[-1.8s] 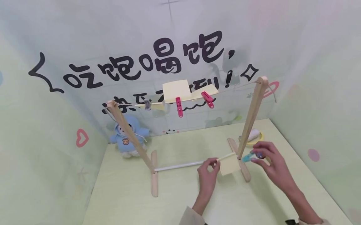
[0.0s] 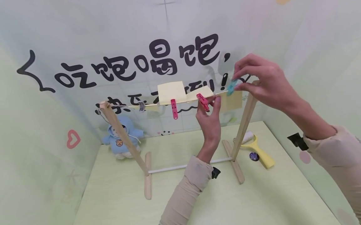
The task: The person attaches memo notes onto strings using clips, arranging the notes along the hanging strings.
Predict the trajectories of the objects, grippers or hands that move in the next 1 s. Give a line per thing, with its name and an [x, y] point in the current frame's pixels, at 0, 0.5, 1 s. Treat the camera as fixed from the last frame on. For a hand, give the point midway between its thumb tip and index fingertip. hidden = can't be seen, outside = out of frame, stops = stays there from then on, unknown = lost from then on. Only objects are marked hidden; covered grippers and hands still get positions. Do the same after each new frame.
right hand: [236, 85] [234, 87] [258, 129]

